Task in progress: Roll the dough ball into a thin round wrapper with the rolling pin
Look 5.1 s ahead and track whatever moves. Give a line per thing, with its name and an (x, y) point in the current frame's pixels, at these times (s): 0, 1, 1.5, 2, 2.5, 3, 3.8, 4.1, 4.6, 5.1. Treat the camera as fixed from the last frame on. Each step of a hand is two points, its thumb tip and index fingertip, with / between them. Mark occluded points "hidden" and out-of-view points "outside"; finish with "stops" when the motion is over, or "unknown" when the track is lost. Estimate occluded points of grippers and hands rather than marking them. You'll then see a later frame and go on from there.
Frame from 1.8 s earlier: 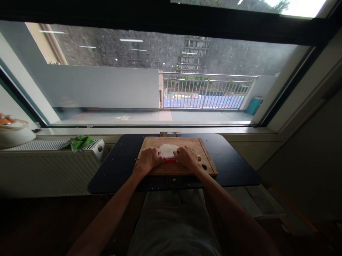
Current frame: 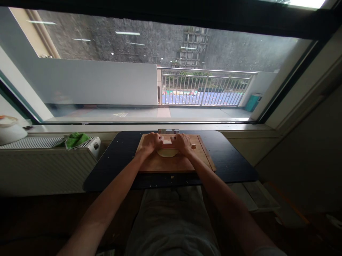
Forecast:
left hand: (161, 137)/(158, 141) (162, 141)/(158, 144) (162, 141)/(158, 144) (162, 142)/(158, 145) (163, 136)/(158, 139) (162, 143)/(158, 148) (165, 137)/(161, 139) (163, 144)/(158, 147) (160, 137)/(156, 142) (161, 136)/(156, 140)

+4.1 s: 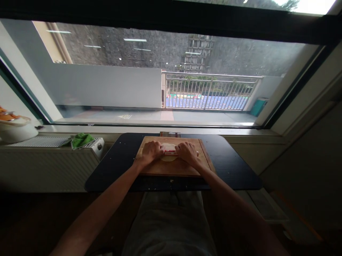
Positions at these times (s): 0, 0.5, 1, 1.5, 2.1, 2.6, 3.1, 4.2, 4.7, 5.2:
wooden rolling pin with red label: (169, 152) (169, 147) (169, 144) (168, 155) (169, 144) (169, 144) (168, 151) (170, 143) (170, 145) (168, 153)
left hand: (163, 146)/(159, 149) (161, 140)/(158, 144) (162, 139)/(158, 142) (162, 149)/(158, 153) (162, 137)/(159, 140) (164, 139)/(159, 143) (163, 146)/(159, 149) (154, 136)/(154, 140) (154, 138)/(157, 138) (155, 146)/(156, 147)
right hand: (177, 145)/(180, 150) (176, 140)/(178, 144) (174, 139)/(175, 141) (172, 148)/(175, 152) (170, 137)/(172, 140) (170, 138)/(172, 142) (176, 144)/(178, 149) (189, 134)/(191, 138) (182, 140)/(183, 144) (179, 146)/(181, 150)

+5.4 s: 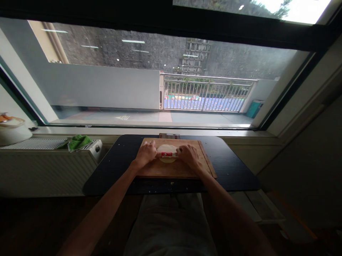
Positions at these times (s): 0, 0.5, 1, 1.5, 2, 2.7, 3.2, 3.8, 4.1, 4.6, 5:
wooden rolling pin with red label: (167, 154) (168, 148) (169, 154) (168, 151) (168, 147) (168, 155) (168, 155) (169, 155) (169, 158) (167, 150) (168, 156)
left hand: (154, 148)/(155, 148) (162, 142)/(158, 145) (158, 147)/(156, 150) (156, 144)/(155, 139) (159, 139)/(159, 132) (159, 153)/(156, 150) (160, 149)/(159, 144) (161, 151)/(161, 148) (161, 157)/(160, 150) (161, 144)/(159, 136) (160, 152)/(158, 145)
right hand: (179, 148)/(179, 153) (174, 141)/(176, 144) (179, 149)/(178, 148) (178, 144)/(178, 138) (175, 140)/(177, 131) (175, 154)/(178, 147) (176, 151)/(176, 144) (176, 150)/(175, 144) (175, 155)/(175, 147) (170, 143)/(170, 134) (173, 152)/(173, 143)

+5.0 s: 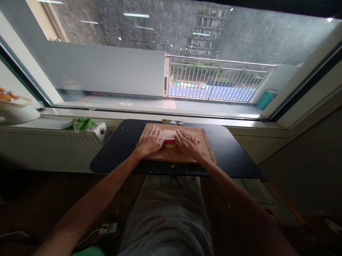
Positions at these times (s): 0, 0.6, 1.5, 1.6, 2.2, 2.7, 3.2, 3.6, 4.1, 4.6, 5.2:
wooden rolling pin with red label: (170, 142) (170, 138) (170, 136) (170, 136) (171, 137) (171, 136) (172, 134) (171, 135) stops
left hand: (162, 137)/(161, 130) (163, 132)/(161, 128) (164, 128)/(161, 120) (164, 130)/(162, 122) (167, 129)/(164, 128) (170, 130)/(169, 128) (169, 128)/(166, 127) (170, 131)/(167, 128) (168, 131)/(166, 126) (168, 133)/(165, 130) (168, 132)/(166, 131)
right hand: (175, 138)/(175, 130) (176, 130)/(178, 124) (176, 128)/(178, 121) (177, 130)/(178, 125) (176, 129)/(176, 127) (175, 131)/(176, 124) (175, 128)/(178, 121) (173, 132)/(177, 125) (173, 131)/(178, 122) (173, 131)/(180, 125) (174, 131)/(178, 127)

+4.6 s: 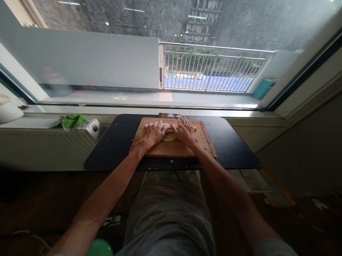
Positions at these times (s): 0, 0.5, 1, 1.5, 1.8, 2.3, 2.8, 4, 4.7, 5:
left hand: (165, 127)/(162, 125) (165, 127)/(163, 126) (165, 124)/(162, 125) (165, 127)/(162, 128) (164, 123)/(161, 124) (164, 122)/(161, 123) (164, 124)/(162, 123) (166, 120)/(163, 117) (168, 121)/(165, 114) (167, 129)/(168, 122)
right hand: (171, 125)/(178, 118) (172, 125)/(175, 121) (171, 124)/(171, 125) (171, 126)/(172, 129) (172, 123)/(172, 125) (173, 122)/(172, 122) (172, 124)/(173, 125) (174, 122)/(173, 119) (175, 123)/(172, 120) (175, 128)/(174, 127)

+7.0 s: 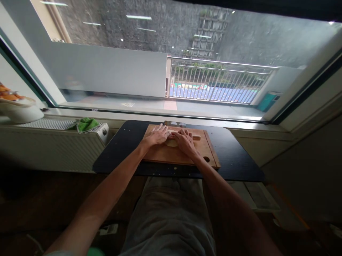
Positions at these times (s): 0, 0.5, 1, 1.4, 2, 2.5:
left hand: (168, 134)/(170, 129) (165, 141)/(165, 132) (166, 127)/(163, 121) (164, 130)/(162, 132) (158, 130)/(158, 133) unknown
right hand: (176, 136)/(172, 134) (177, 141)/(170, 136) (177, 132)/(172, 130) (176, 134)/(173, 133) (191, 133)/(189, 136) (183, 130)/(183, 133)

